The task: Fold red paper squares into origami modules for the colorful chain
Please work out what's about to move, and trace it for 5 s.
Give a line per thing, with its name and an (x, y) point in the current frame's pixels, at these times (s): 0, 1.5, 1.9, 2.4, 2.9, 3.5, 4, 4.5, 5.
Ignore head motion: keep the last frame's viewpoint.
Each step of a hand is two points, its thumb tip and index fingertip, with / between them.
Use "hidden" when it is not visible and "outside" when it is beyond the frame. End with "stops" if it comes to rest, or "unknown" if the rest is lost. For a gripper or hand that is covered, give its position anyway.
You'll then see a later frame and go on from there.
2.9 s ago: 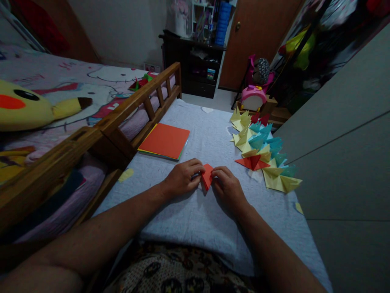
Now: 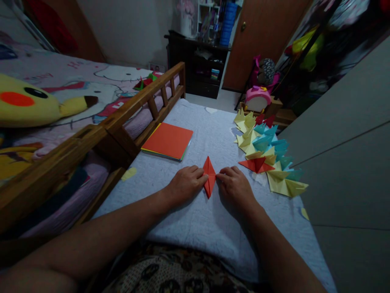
left hand: (204, 182)/(206, 180) (209, 172)/(211, 168) (199, 177)/(204, 166) (201, 175)/(204, 176) (200, 174)/(203, 169) (206, 181)/(204, 180) (204, 179)/(205, 178) (201, 172)/(202, 167) (201, 173)/(202, 175)
right hand: (219, 179)/(214, 181) (215, 180)/(205, 174) (213, 182)/(203, 178) (212, 177)/(205, 177) (212, 178)/(206, 178) (209, 179)/(205, 180) (216, 178)/(209, 171) (213, 173)/(210, 173) (210, 174)/(203, 172)

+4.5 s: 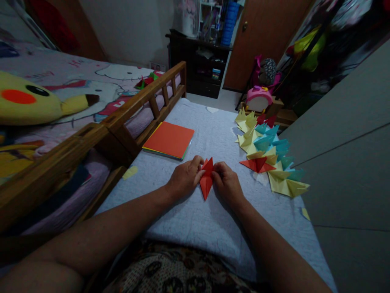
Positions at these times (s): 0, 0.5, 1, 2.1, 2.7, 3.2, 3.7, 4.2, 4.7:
left hand: (202, 171)/(203, 166) (202, 173)/(203, 174) (205, 180)/(207, 178) (205, 184)/(208, 182) (204, 184)/(209, 182) (200, 180)/(206, 175) stops
right hand: (214, 173)/(212, 172) (211, 173)/(204, 172) (211, 178)/(204, 175) (213, 179)/(206, 172) (211, 169)/(204, 162) (209, 173)/(203, 170) (208, 174)/(202, 170) (207, 176)/(198, 168) (205, 174)/(200, 170)

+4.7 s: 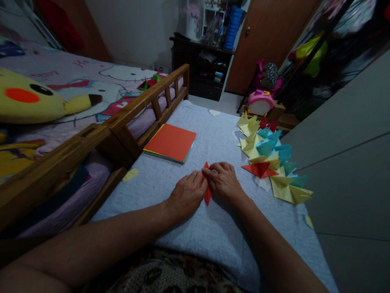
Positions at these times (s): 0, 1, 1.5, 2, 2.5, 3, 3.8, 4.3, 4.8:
folded red origami paper: (208, 185) (207, 185) (208, 183) (207, 183) (209, 183) (209, 181) (211, 180) (211, 175) (212, 179)
left hand: (200, 185)/(205, 179) (200, 186)/(205, 181) (201, 185)/(206, 181) (201, 184)/(206, 183) (200, 182)/(206, 177) (207, 179)/(206, 170) (207, 173)/(207, 174) (209, 174)/(210, 165) (211, 171)/(207, 168)
right hand: (206, 177)/(201, 173) (207, 176)/(203, 166) (216, 175)/(206, 168) (211, 178)/(203, 170) (215, 175)/(210, 164) (220, 171)/(216, 161) (223, 180)/(218, 167) (218, 177)/(217, 174) (222, 178)/(220, 176)

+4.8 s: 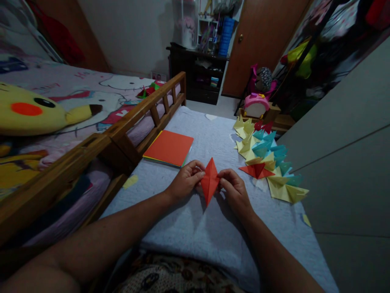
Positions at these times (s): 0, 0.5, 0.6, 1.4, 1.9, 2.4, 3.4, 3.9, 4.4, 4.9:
left hand: (208, 174)/(204, 171) (212, 190)/(214, 180) (212, 188)/(214, 183) (215, 196)/(218, 187) (214, 196)/(211, 189) (214, 189)/(216, 191) (216, 194)/(209, 190) (214, 195)/(208, 189) (214, 195)/(208, 188) (212, 187)/(209, 186)
right hand: (219, 180)/(218, 178) (221, 177)/(220, 173) (221, 178)/(221, 173) (215, 182)/(217, 175) (215, 183)/(218, 182) (216, 184)/(216, 186) (211, 190)/(214, 179) (210, 189)/(212, 178) (213, 185)/(211, 177) (214, 184)/(211, 178)

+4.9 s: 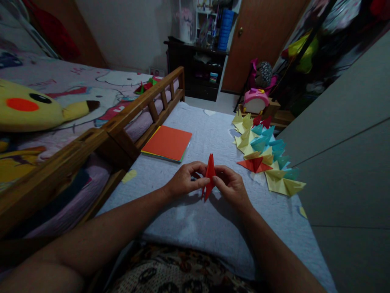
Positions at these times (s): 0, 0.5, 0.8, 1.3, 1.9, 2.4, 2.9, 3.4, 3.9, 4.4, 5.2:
folded red origami paper: (210, 176) (210, 177) (210, 171) (208, 173) (209, 175) (207, 174) (206, 172) (209, 177) (212, 190) (211, 190) (211, 180)
left hand: (210, 181)/(207, 179) (209, 175)/(209, 175) (211, 178)/(209, 174) (210, 180)/(209, 177) (208, 177)/(205, 177) (210, 179)/(210, 178) (211, 180)/(211, 177) (213, 183)/(215, 181) (214, 191)/(213, 194) (212, 187)/(207, 191) (201, 172)/(205, 172)
right hand: (211, 177)/(209, 171) (212, 176)/(213, 170) (212, 178)/(216, 177) (214, 179)/(211, 179) (215, 182)/(212, 179) (215, 180)/(216, 174) (212, 177)/(213, 180) (211, 176)/(213, 181) (213, 174)/(213, 182) (224, 166)/(216, 173) (220, 177)/(215, 178)

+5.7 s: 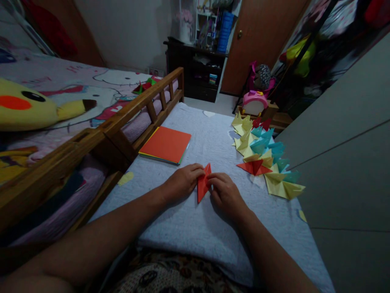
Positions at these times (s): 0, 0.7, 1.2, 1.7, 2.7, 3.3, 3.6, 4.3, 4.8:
left hand: (199, 180)/(207, 180) (206, 191)/(208, 190) (208, 192)/(209, 190) (206, 191)/(208, 190) (196, 188)/(207, 188) (203, 184)/(206, 183) (202, 183)/(203, 184) (202, 176)/(204, 172) (206, 186)/(210, 181)
right hand: (213, 188)/(205, 188) (205, 186)/(200, 174) (206, 184)/(201, 173) (205, 180)/(205, 166) (215, 177)/(211, 165) (213, 182)/(208, 181) (213, 183)/(208, 182) (212, 175)/(214, 180) (212, 175)/(214, 180)

